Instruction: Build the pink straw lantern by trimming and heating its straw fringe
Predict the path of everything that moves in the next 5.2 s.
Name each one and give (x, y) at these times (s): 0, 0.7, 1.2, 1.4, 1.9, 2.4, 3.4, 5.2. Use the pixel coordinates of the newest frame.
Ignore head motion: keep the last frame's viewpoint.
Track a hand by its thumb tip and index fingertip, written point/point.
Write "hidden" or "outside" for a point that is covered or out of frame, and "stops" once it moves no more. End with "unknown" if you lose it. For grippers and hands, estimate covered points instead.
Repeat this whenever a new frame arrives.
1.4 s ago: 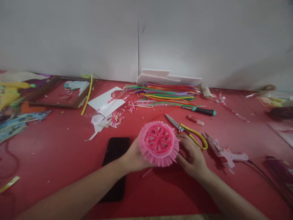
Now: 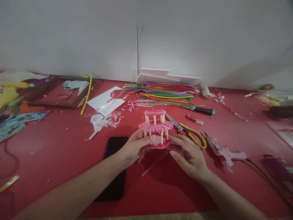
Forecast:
pink straw lantern: (156, 129) (165, 141) (169, 143) (171, 144) (167, 141) (163, 139) (150, 125) (145, 123)
red and yellow handled scissors: (181, 127) (181, 127) (181, 127) (181, 127) (181, 127) (181, 127) (181, 128) (179, 142)
left hand: (158, 137)/(153, 140) (163, 160)/(159, 130) (162, 159)/(162, 127) (153, 152)/(163, 131) (153, 146)/(156, 124) (155, 149)/(151, 122) (147, 132)/(137, 118) (133, 125)/(137, 114)
right hand: (171, 151)/(167, 138) (175, 147)/(170, 144) (181, 144)/(175, 144) (183, 143)/(177, 142) (183, 142)/(178, 144) (182, 138)/(178, 136) (185, 140)/(191, 143) (185, 153)/(186, 163)

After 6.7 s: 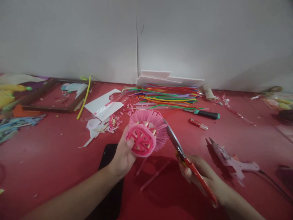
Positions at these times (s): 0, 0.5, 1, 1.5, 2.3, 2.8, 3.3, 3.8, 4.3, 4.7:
left hand: (135, 136)/(139, 123) (136, 136)/(140, 124) (137, 137)/(142, 122) (132, 134)/(141, 121) (126, 135)/(140, 127) (126, 135)/(140, 127) (131, 136)/(144, 122) (130, 136)/(140, 125) (131, 139)/(140, 121) (135, 140)/(141, 125)
right hand: (185, 169)/(189, 178) (184, 170)/(189, 177) (185, 171)/(189, 178) (186, 173)/(191, 179) (184, 175)/(187, 181) (188, 178)/(190, 181) (190, 178)/(191, 181) (191, 177)/(191, 180) (191, 178)/(192, 180) (190, 180)/(188, 182)

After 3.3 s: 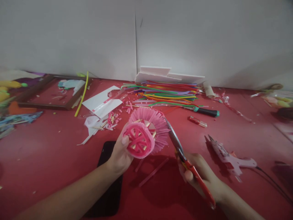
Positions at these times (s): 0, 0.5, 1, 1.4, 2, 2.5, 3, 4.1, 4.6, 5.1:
red and yellow handled scissors: (182, 155) (182, 155) (182, 156) (181, 155) (184, 154) (182, 156) (182, 156) (182, 157) (183, 156) (181, 133)
left hand: (128, 133)/(142, 119) (128, 134)/(139, 122) (129, 137)/(139, 119) (133, 137)/(139, 122) (127, 135)/(138, 125) (120, 134)/(133, 125) (121, 135)/(133, 127) (131, 140)/(135, 138) (128, 140)/(134, 137) (119, 129)/(127, 125)
right hand: (188, 175)/(189, 178) (189, 173)/(189, 177) (190, 175)/(190, 177) (188, 176)/(187, 178) (188, 173)/(184, 177) (188, 175)/(191, 177) (187, 176)/(190, 179) (187, 178)/(187, 184) (185, 172)/(186, 177) (184, 142)/(189, 140)

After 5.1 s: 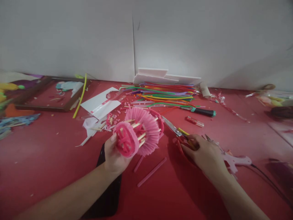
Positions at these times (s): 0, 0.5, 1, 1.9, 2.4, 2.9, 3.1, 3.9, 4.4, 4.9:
pink straw lantern: (139, 131) (147, 145) (147, 145) (138, 134) (131, 132) (125, 129) (125, 124) (146, 135) (150, 132) (156, 136)
red and yellow handled scissors: (179, 133) (180, 141) (180, 141) (180, 141) (180, 141) (180, 141) (180, 141) (180, 141) (180, 141) hidden
long pink straw piece: (152, 172) (152, 172) (152, 172) (152, 172) (152, 172) (151, 181) (154, 168) (166, 108) stops
short pink straw piece: (139, 164) (139, 164) (139, 164) (139, 164) (139, 164) (146, 171) hidden hidden hidden hidden
left hand: (117, 130)/(125, 125) (126, 138)/(142, 134) (125, 139)/(143, 134) (122, 127)/(148, 118) unknown
right hand: (181, 141)/(187, 140) (175, 150)/(167, 133) (176, 136)/(168, 137) (133, 112)/(131, 112) (153, 149)/(153, 150) (159, 168)/(158, 163) (165, 127)/(164, 126) (172, 130)/(168, 136) (172, 132)/(172, 130) (166, 139)/(168, 136)

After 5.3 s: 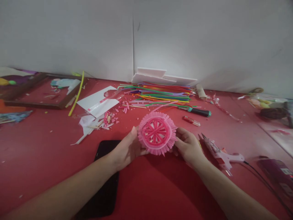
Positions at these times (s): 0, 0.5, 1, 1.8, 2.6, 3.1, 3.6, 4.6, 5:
pink straw lantern: (157, 133) (159, 138) (149, 127) (145, 127) (145, 126) (146, 125) (145, 124) (139, 123) (141, 123)
red and yellow handled scissors: hidden hidden (174, 130) (199, 133) (184, 143) (184, 142) (189, 137) (182, 138) (181, 137)
left hand: (134, 125)/(154, 127) (145, 141)/(153, 131) (143, 137)/(148, 128) (142, 144)/(140, 124) (137, 140)/(139, 123) (134, 140)/(142, 124) (138, 139)/(139, 122) (143, 137)/(125, 111) (147, 139)/(123, 108)
right hand: (165, 137)/(167, 135) (167, 133)/(164, 131) (191, 147)/(191, 147) (188, 139)/(191, 137) (180, 154)/(189, 163) (180, 155)/(188, 162) (185, 149)/(194, 157) (179, 151)/(193, 161) (179, 151)/(195, 158)

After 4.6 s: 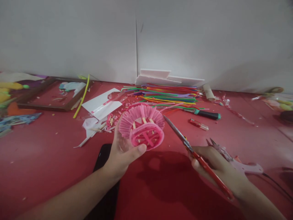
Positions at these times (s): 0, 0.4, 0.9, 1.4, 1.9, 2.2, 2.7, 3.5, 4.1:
pink straw lantern: (141, 126) (143, 127) (144, 125) (145, 126) (144, 126) (143, 126) (143, 125) (147, 132) (148, 131)
left hand: (145, 142)/(127, 113) (149, 144)/(125, 111) (153, 147)/(124, 110) (154, 147)/(125, 110) (152, 145)/(124, 109) (151, 146)/(122, 112) (151, 144)/(123, 112) (142, 144)/(140, 122) (135, 142)/(146, 117)
right hand: (184, 159)/(201, 170) (185, 158)/(203, 167) (189, 157)/(202, 167) (185, 155)/(205, 166) (182, 156)/(204, 167) (179, 153)/(200, 164) (179, 148)/(197, 160) (186, 158)/(196, 166) (188, 164)/(194, 168)

